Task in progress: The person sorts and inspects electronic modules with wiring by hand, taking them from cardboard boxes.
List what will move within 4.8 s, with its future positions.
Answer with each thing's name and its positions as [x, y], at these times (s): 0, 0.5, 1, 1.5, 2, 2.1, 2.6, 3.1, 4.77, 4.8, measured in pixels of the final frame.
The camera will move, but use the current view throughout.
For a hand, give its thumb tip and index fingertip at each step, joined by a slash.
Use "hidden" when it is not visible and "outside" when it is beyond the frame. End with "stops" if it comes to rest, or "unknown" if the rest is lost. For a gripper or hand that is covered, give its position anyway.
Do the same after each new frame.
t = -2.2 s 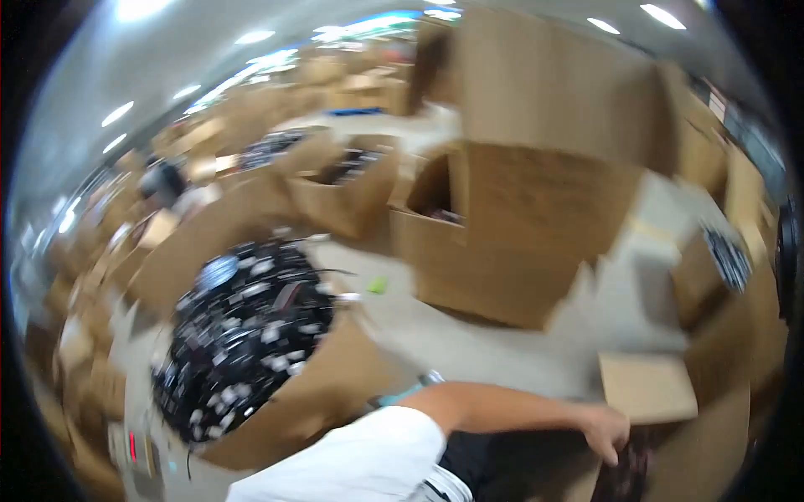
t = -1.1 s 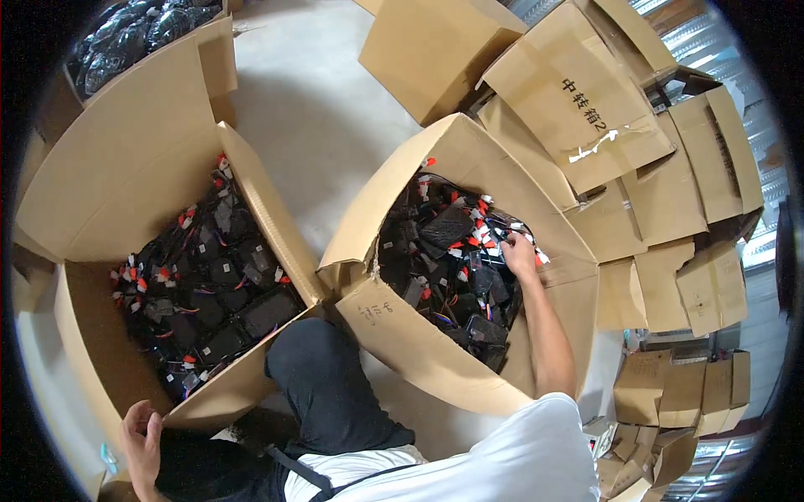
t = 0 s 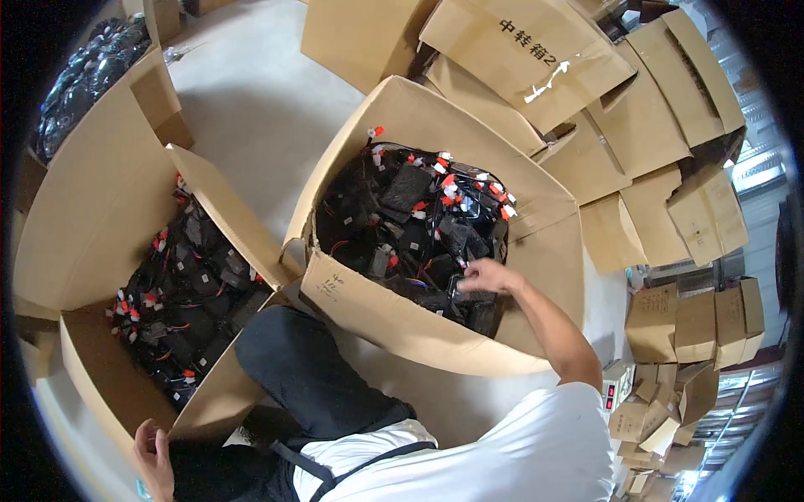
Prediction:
black film-wrapped wired module: hidden [462, 298] [472, 284] [477, 268] [198, 447] [170, 395] [69, 358] [99, 415] [74, 344] [76, 344]
black film-wrapped wired module: hidden hidden hidden [479, 86] [108, 349] [98, 348] [104, 346] [94, 378] [86, 308] [87, 306]
left hand: [157, 434]/[150, 422] [158, 436]/[149, 424] [163, 434]/[155, 423] [152, 413]/[143, 385] [86, 366]/[91, 338] [86, 366]/[86, 344] [103, 367]/[99, 349] [110, 387]/[103, 358] [92, 351]/[111, 333] [99, 351]/[118, 340]
right hand: [458, 289]/[467, 276] [469, 321]/[474, 278] [488, 302]/[490, 282] [521, 191]/[477, 123] [200, 358]/[178, 293] [184, 308]/[174, 253] [63, 311]/[49, 272] [74, 366]/[71, 323] [88, 282]/[97, 257] [93, 292]/[100, 259]

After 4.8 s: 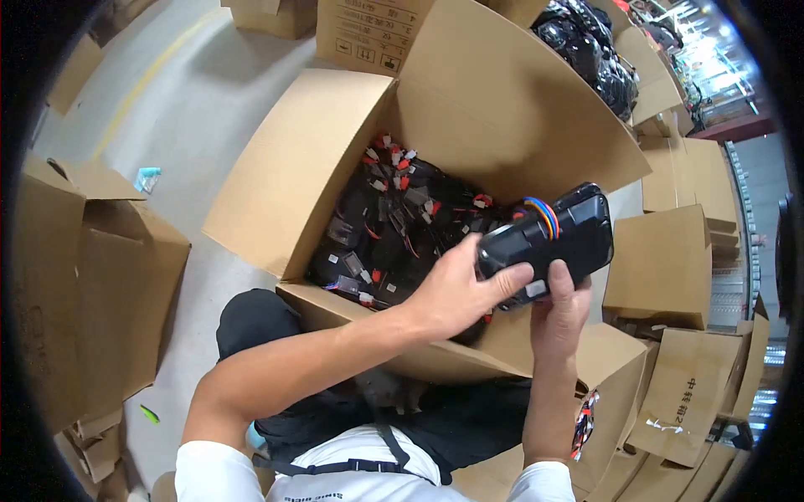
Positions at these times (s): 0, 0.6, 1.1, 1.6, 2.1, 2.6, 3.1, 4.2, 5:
black film-wrapped wired module: [548, 245] [430, 165] [368, 202] [405, 154] [378, 152] [389, 157] stops
black film-wrapped wired module: [535, 220] [415, 165] hidden hidden hidden hidden hidden hidden hidden
pair of black wired modules: hidden hidden hidden hidden hidden hidden [549, 411] [657, 444] [568, 373]
left hand: [526, 270]/[504, 266] [433, 265]/[418, 226] [412, 272]/[404, 252] [422, 239]/[391, 203] [421, 249]/[412, 206] [445, 320]/[444, 307] [447, 317]/[441, 302] [521, 371]/[528, 342] [558, 318]/[584, 327]
right hand: [583, 265]/[573, 233] [454, 158]/[435, 164] [386, 200]/[379, 201] [392, 156]/[401, 158] [377, 156]/[411, 156] [620, 357]/[623, 349] [557, 395]/[559, 403] [714, 466]/[704, 458] [559, 427]/[561, 417]

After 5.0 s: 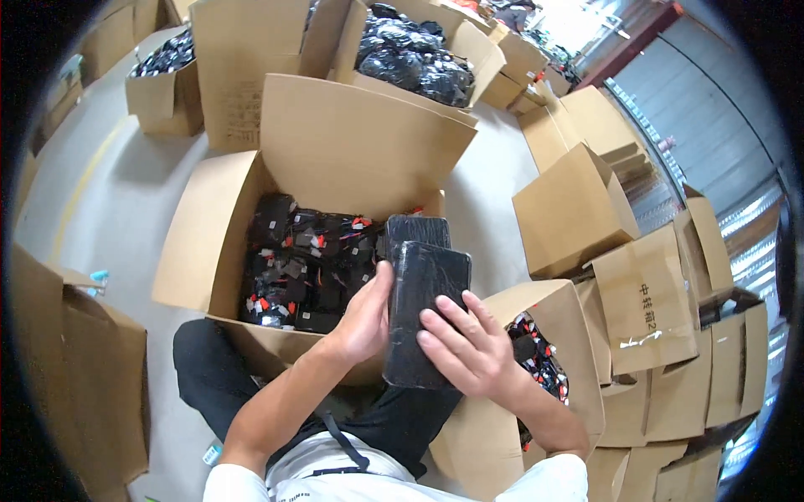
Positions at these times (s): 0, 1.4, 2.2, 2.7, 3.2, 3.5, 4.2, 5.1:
pair of black wired modules: [425, 304] [449, 133] [312, 229] [337, 224] [308, 223] stops
black film-wrapped wired module: hidden hidden hidden hidden [518, 351] [518, 351] [508, 349] [454, 272]
black film-wrapped wired module: hidden hidden hidden hidden hidden hidden [521, 365] [549, 348]
left hand: [391, 264]/[428, 266] [444, 258]/[440, 217] [251, 190]/[257, 165] [280, 200]/[282, 169] [312, 269]/[316, 257] [367, 335]/[362, 325] [373, 331]/[364, 318] [438, 261]/[437, 245]
right hand: [437, 350]/[424, 335] [553, 77]/[526, 67] [316, 232]/[318, 236] [327, 235]/[340, 239] [554, 286]/[540, 279] [527, 355]/[534, 364] [533, 349]/[532, 353] [605, 249]/[586, 270]

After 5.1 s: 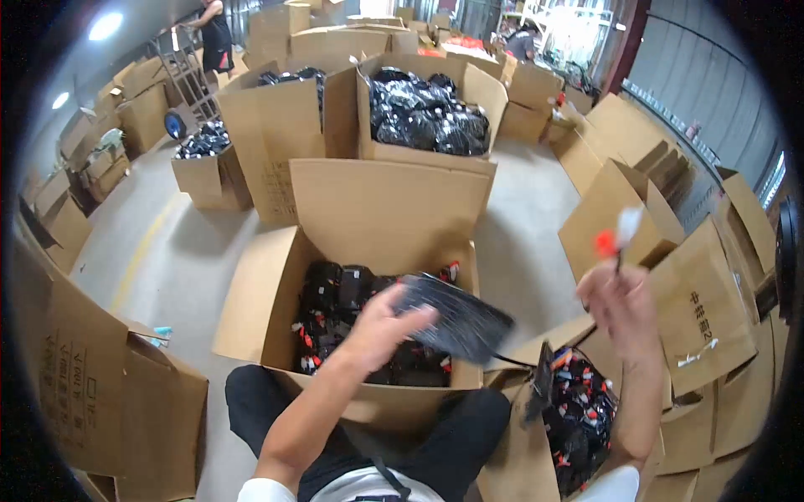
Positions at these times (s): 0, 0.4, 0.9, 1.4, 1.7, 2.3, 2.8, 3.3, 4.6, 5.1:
black film-wrapped wired module: [452, 319] [422, 319] [433, 350] [400, 402] [372, 328] [346, 310] [364, 331] [347, 240] hidden hidden
black film-wrapped wired module: [541, 383] [426, 268] [390, 381] [391, 390] [407, 351] [399, 330] [382, 355] [379, 253] [417, 290] [394, 297]
left hand: [433, 311]/[437, 296] [395, 312]/[407, 308] [393, 355]/[419, 345] [373, 359]/[394, 349] [344, 335]/[357, 324] [316, 342]/[315, 322] [343, 366]/[332, 338] [358, 352]/[371, 333] [417, 329]/[419, 310] [370, 350]/[371, 337]
right hand: [589, 269]/[578, 296] [525, 134]/[482, 194] [412, 180]/[399, 192] [376, 371]/[356, 317] [402, 342]/[408, 309] [434, 314]/[436, 302] [407, 333]/[415, 311] [414, 254]/[407, 246] [419, 282]/[419, 284] [384, 305]/[390, 303]

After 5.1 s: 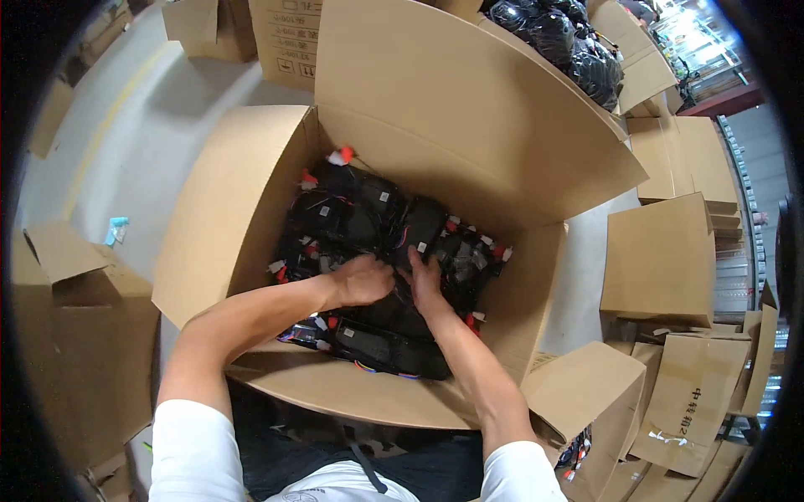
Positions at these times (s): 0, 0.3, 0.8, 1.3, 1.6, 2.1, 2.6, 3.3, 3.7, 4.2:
black film-wrapped wired module: hidden hidden hidden [523, 499] [523, 499] [523, 499] [533, 497] outside [533, 276] [549, 379]
black film-wrapped wired module: hidden hidden hidden hidden hidden hidden hidden hidden [522, 461] [652, 491]
left hand: [371, 303]/[377, 281] [389, 254]/[404, 231] [360, 255]/[376, 218] [336, 318]/[353, 286] [335, 350]/[354, 316] unknown
right hand: [409, 246]/[415, 240] [403, 237]/[419, 239] [633, 410]/[622, 382] [520, 403]/[523, 400] [552, 434]/[538, 440] [507, 465]/[514, 454] [539, 470]/[539, 469] [636, 481]/[628, 475] [485, 457]/[501, 443] [630, 491]/[633, 471]

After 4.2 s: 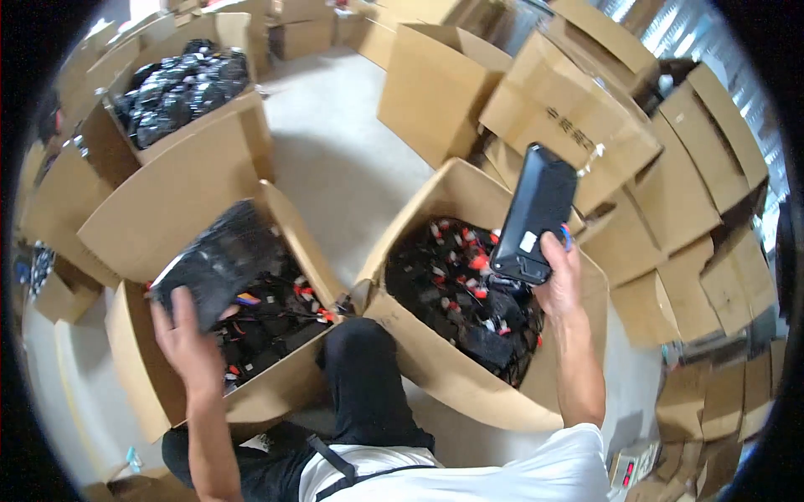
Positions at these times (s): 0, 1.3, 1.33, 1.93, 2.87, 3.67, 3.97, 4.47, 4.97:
black film-wrapped wired module: [216, 266] [68, 286] [69, 277] hidden hidden hidden hidden hidden hidden
black film-wrapped wired module: [536, 213] [114, 249] [118, 233] [254, 255] stops
pair of black wired modules: hidden hidden hidden hidden hidden hidden hidden [476, 294] [529, 228]
left hand: [179, 290]/[177, 272] [132, 370]/[157, 306] [181, 371]/[194, 319] [204, 269]/[203, 267] [271, 316]/[271, 306] [273, 300]/[267, 270] [236, 317]/[230, 291] [228, 339]/[221, 312] [298, 308]/[294, 276]
right hand: [532, 241]/[518, 226] [142, 196]/[157, 200] [146, 177]/[158, 183] [264, 246]/[272, 249] [272, 265]/[278, 261] [304, 267]/[299, 242] [471, 284]/[481, 274] [467, 266]/[467, 275] [625, 137]/[601, 134]

